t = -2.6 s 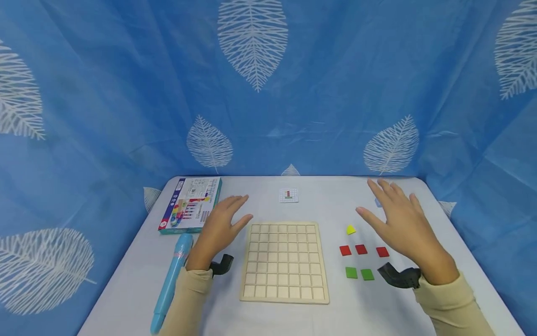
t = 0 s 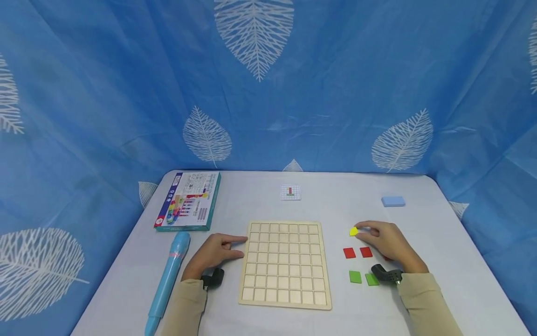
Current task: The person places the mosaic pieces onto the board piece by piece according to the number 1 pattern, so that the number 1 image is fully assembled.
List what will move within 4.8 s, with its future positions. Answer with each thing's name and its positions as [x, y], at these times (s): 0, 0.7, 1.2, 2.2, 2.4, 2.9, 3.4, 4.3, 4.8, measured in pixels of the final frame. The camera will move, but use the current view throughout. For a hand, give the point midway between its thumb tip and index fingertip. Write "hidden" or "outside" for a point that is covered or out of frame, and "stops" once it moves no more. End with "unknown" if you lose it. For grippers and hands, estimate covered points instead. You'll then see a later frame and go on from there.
yellow triangular mosaic piece: [353, 231] [349, 225] [332, 223] [281, 231] [276, 233] [274, 236] stops
right hand: [359, 233] [356, 228] [337, 226] [285, 233] [279, 234] [277, 237] [277, 238] [285, 229] [315, 233]

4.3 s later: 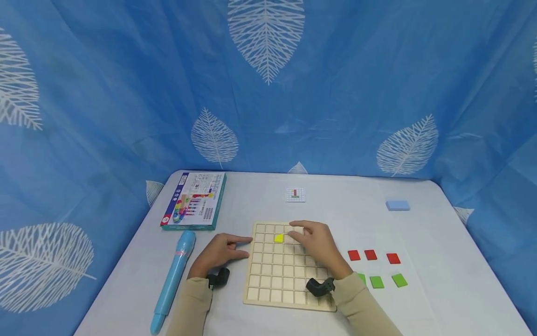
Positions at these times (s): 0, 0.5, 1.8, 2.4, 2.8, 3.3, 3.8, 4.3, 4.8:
red square mosaic piece: [354, 255] [354, 255] [354, 255] [354, 255] [357, 254] [361, 248] [339, 239] [311, 237] [292, 234]
right hand: [290, 230] [320, 234] [359, 256] [361, 257] [364, 256] [367, 251] [345, 243] [316, 240] [297, 236]

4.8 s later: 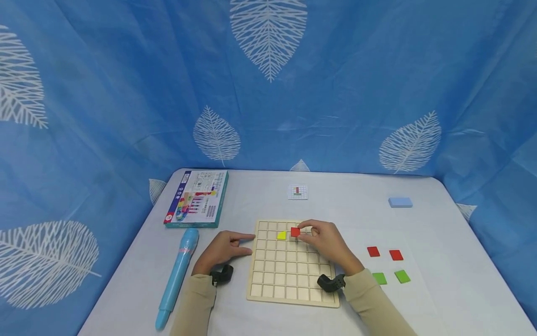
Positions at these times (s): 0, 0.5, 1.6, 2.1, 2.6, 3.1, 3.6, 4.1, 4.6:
right hand: [300, 233] [295, 236] [295, 236] [297, 233] [329, 237] [358, 247] [384, 249] [379, 255] [377, 255]

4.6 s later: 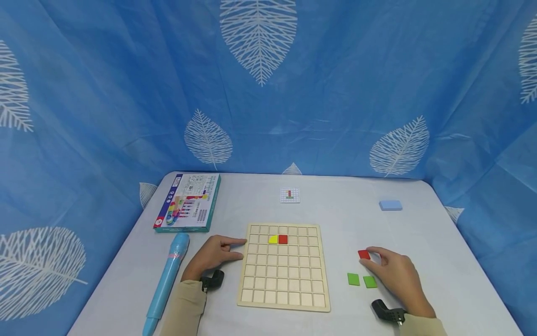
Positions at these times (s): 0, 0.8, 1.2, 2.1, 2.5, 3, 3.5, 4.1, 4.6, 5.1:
red square mosaic piece: [364, 255] [361, 250] [344, 250] [305, 254] [297, 252] [286, 249] stops
right hand: [367, 258] [363, 253] [346, 252] [306, 257] [298, 254] [287, 251] [283, 252] [283, 253] [284, 252] [300, 242]

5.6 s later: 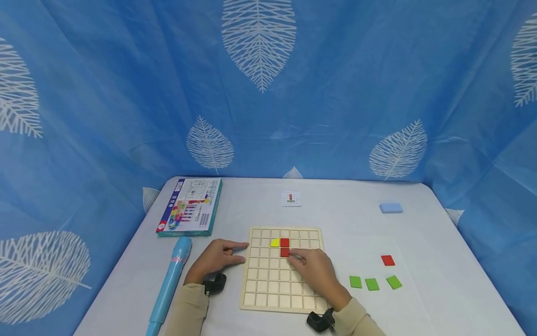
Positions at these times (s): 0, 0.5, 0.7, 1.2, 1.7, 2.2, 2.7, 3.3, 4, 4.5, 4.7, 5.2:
red square mosaic piece: [388, 260] [388, 260] [388, 260] [388, 260] [388, 260] [388, 260] [389, 261] [390, 260] [392, 259] [391, 255] [385, 254] [366, 248]
right hand: [289, 257] [295, 254] [310, 253] [372, 257] [399, 264] [392, 264] [394, 265] [398, 267] [401, 265] [398, 261] [393, 259] [372, 252]

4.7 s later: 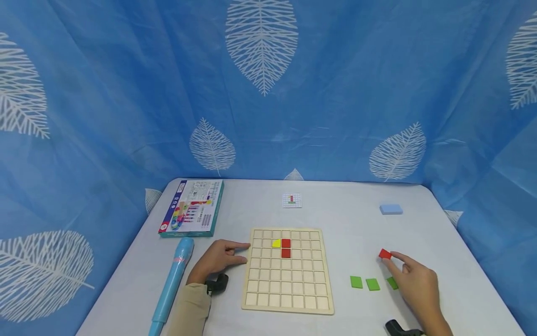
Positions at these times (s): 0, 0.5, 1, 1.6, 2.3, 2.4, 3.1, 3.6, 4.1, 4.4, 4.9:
red square mosaic piece: [385, 254] [366, 248] [339, 247] [316, 248] [290, 262] stops
right hand: [392, 259] [372, 253] [345, 252] [320, 251] [292, 264] [290, 264] [288, 264] [289, 264] [290, 264] [289, 265] [298, 267]

